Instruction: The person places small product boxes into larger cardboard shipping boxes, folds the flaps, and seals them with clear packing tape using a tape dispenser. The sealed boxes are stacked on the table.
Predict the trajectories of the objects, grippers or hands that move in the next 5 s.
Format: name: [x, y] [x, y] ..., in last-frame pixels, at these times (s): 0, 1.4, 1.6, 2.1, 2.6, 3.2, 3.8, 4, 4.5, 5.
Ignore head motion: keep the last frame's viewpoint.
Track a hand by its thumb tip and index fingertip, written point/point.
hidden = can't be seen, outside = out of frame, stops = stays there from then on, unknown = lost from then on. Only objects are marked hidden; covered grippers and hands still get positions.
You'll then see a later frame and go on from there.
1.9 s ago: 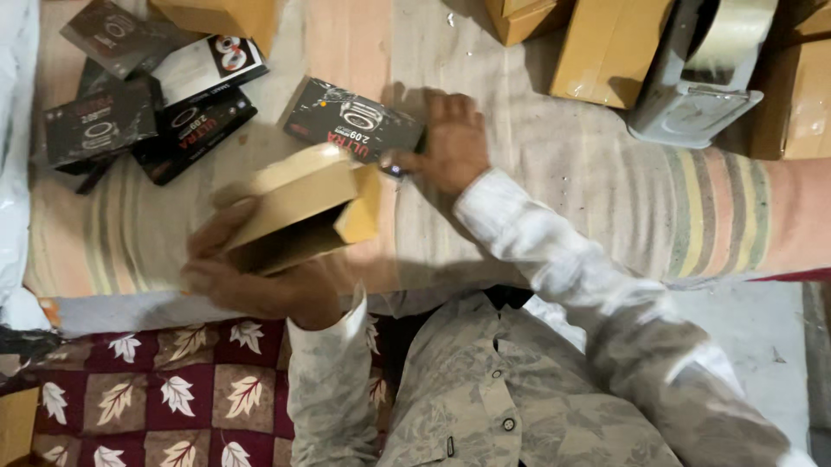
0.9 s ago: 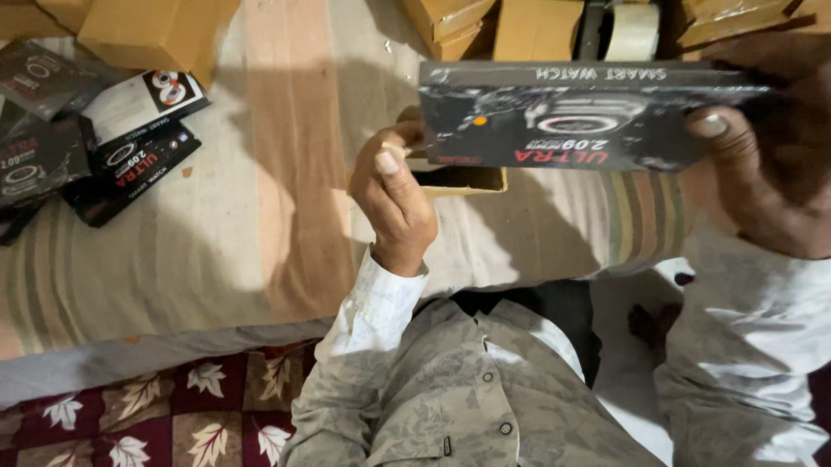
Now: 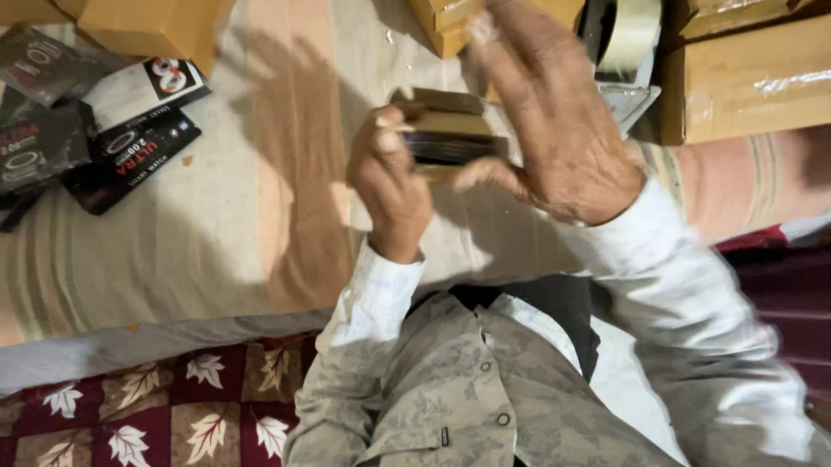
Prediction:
slim brown cardboard box: [444, 136] [422, 156] [422, 153] [415, 142] [381, 147] [397, 148] [397, 148] [397, 148] [431, 142] [401, 150]
strip of clear tape: hidden hidden hidden hidden hidden hidden [592, 131] [588, 135] [577, 184] [502, 201]
left hand: [380, 137]/[408, 117] [377, 133]/[387, 122] [377, 138]/[387, 127] [457, 173]/[376, 124] [470, 185]/[490, 80] [569, 156]/[588, 119] [546, 152]/[565, 129] [553, 143]/[572, 124] [451, 155]/[459, 76] [410, 141]/[385, 116]
right hand: [476, 178]/[514, 55] [461, 121]/[452, 114] [466, 121]/[451, 112] [472, 134]/[444, 110] [636, 80]/[648, 67] [648, 55]/[673, 39] [602, 120]/[605, 129] [588, 127]/[594, 131] [590, 182]/[585, 181] [504, 171]/[519, 97]

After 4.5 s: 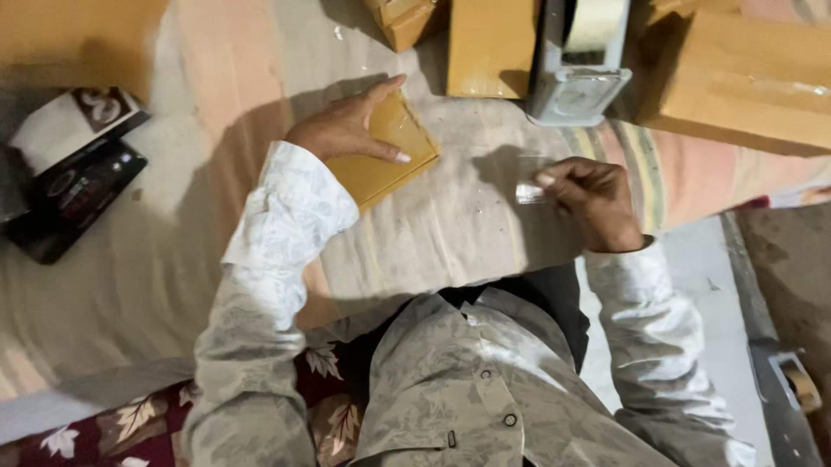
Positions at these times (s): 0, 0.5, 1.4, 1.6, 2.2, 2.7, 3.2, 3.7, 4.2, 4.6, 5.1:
slim brown cardboard box: [377, 153] [331, 177] [345, 174] [372, 162] [295, 163] [323, 162] stops
strip of clear tape: [532, 179] [452, 213] [379, 200] [376, 188] [213, 153] hidden hidden hidden hidden hidden hidden
left hand: [403, 163]/[401, 78] [347, 161]/[314, 139] [359, 202]/[346, 173] [361, 217]/[348, 164] [237, 136]/[188, 109] [299, 159]/[275, 139] [309, 147]/[292, 145] [312, 143]/[290, 141] [312, 141]/[291, 143] [314, 146]/[303, 134] [308, 146]/[307, 130]
right hand: [545, 176]/[540, 175] [448, 183]/[456, 102] [366, 179]/[406, 102] [369, 176]/[402, 92] [365, 189]/[385, 137] [322, 169]/[329, 126] [308, 146]/[333, 128] [315, 140]/[336, 126] [314, 139]/[332, 119] [320, 145]/[320, 123] [322, 140]/[314, 124]

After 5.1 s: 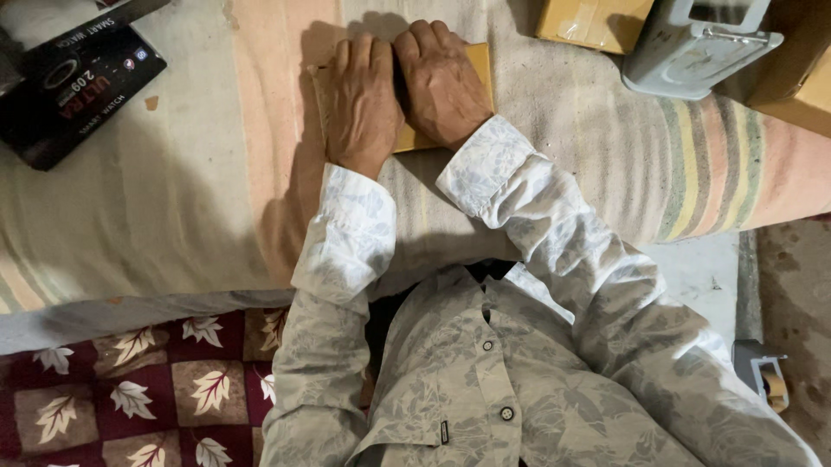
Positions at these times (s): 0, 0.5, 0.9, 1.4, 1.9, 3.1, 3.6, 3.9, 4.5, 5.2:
slim brown cardboard box: [403, 101] [407, 105] [397, 102] [400, 110] [430, 132] outside [582, 12] stops
brown cardboard box with top flaps: hidden hidden hidden hidden hidden outside outside outside outside [331, 151]
left hand: [384, 72]/[386, 50] [389, 56]/[369, 53] [413, 154]/[387, 91] [367, 149]/[349, 107] [419, 107]/[403, 86] [366, 120]/[363, 103] outside outside [217, 74]/[198, 77] [93, 86]/[87, 97]
right hand: [404, 68]/[399, 45] [402, 64]/[431, 45] [412, 161]/[429, 61] [455, 134]/[467, 83] [415, 108]/[418, 77] outside [406, 133]/[421, 123] [418, 131]/[429, 113] [402, 133]/[416, 130] [434, 197]/[433, 170]

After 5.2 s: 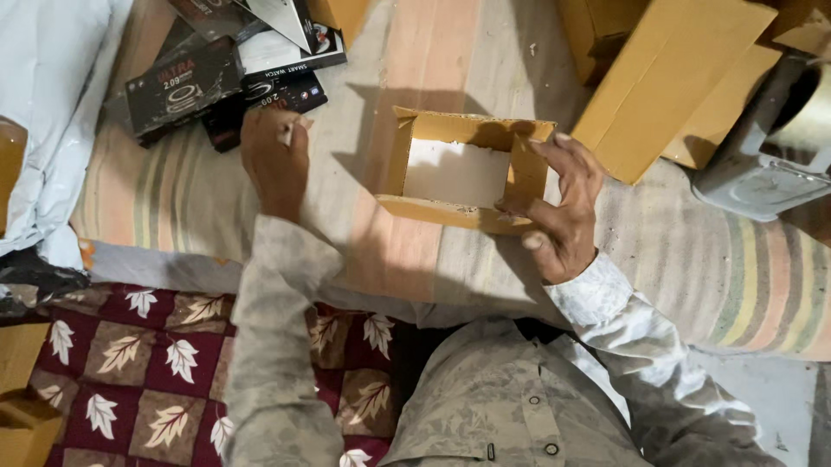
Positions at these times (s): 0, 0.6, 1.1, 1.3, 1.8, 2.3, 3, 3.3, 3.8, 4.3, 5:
brown cardboard box with top flaps: [465, 171] [473, 186] [480, 194] [483, 189] [472, 182] [455, 174] [456, 191] [447, 189] [471, 191] [509, 159] [503, 159]
black smartwatch box with white back: [273, 19] outside [487, 186] [561, 178] [507, 185] [480, 180] [519, 158] stops
left hand: [298, 120]/[293, 126] [260, 27]/outside [350, 170]/[303, 130] [461, 178]/[421, 131] [495, 283]/[486, 201] [474, 266]/[466, 163] [427, 244]/[398, 182] [422, 209]/[393, 171] [466, 219]/[438, 174] [483, 144]/[493, 127] [692, 237]/[738, 214]
right hand: [518, 230]/[518, 215] [513, 222]/[522, 208] [491, 215]/[539, 159] [519, 169]/[536, 147] [552, 160]/[565, 135] [520, 213]/[533, 175] [498, 248]/[502, 209] [515, 210]/[518, 185] [546, 192]/[557, 154] [568, 213]/[575, 208] [775, 144]/[826, 127]

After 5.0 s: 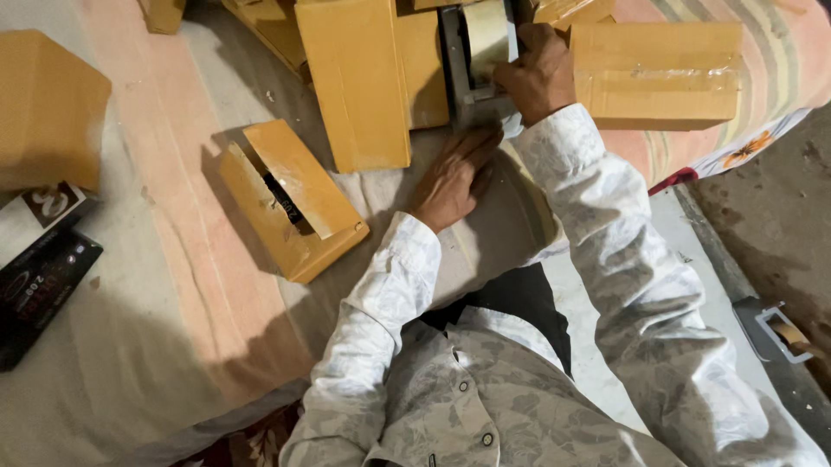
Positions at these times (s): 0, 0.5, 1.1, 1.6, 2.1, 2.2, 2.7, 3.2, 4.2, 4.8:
brown cardboard box with top flaps: [291, 201] [291, 201] [291, 201] [307, 204] [321, 234] [317, 227] [304, 231] [322, 223] [321, 229] [321, 219]
strip of clear tape: hidden [499, 122] [504, 139] [505, 177] [334, 235] [298, 228] [285, 229] [306, 223] [311, 228] [299, 230]
left hand: [483, 169]/[499, 133] [478, 165]/[491, 145] [476, 164]/[485, 154] [305, 171]/[304, 150] [276, 206]/[245, 216] [259, 214]/[241, 221] [247, 217]/[239, 218] [271, 217]/[239, 216] [309, 217]/[276, 184] [367, 162]/[342, 153]
right hand: [494, 61]/[518, 28] [507, 110]/[530, 102] [494, 142]/[497, 153] [509, 183]/[506, 187] [359, 229]/[369, 241] [319, 221]/[329, 226] [292, 226]/[308, 204] [369, 193]/[415, 149] [320, 302]/[318, 208] [373, 271]/[361, 206]

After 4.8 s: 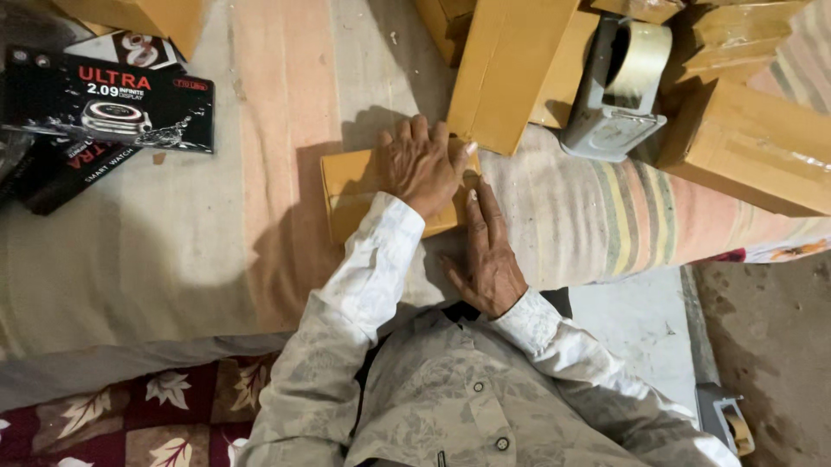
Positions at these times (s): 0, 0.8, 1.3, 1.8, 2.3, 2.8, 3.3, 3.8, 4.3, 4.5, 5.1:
brown cardboard box with top flaps: [396, 188] [379, 189] [379, 176] [370, 199] [351, 197] [350, 202] [366, 167] [358, 167] [350, 181] [350, 176] [351, 184]
strip of clear tape: [396, 194] [381, 192] [380, 175] [368, 191] [348, 197] [357, 207] [379, 165] [370, 160] [361, 175] hidden hidden
left hand: [470, 150]/[440, 130] [338, 220]/[350, 233] [300, 189]/[299, 169] [337, 156]/[319, 153] [326, 158]/[312, 164] [281, 210]/[284, 228] [389, 249]/[385, 249] [361, 132]/[303, 113] [343, 148]/[297, 141] [341, 139]/[296, 124] [333, 140]/[293, 128]
right hand: [444, 259]/[472, 193] [409, 238]/[456, 167] [386, 217]/[387, 182] [391, 173]/[408, 149] [358, 163]/[378, 153] [409, 182]/[441, 134] [394, 208]/[425, 154] [397, 147]/[400, 110] [373, 149]/[384, 128] [364, 152]/[386, 132] [382, 146]/[390, 133]

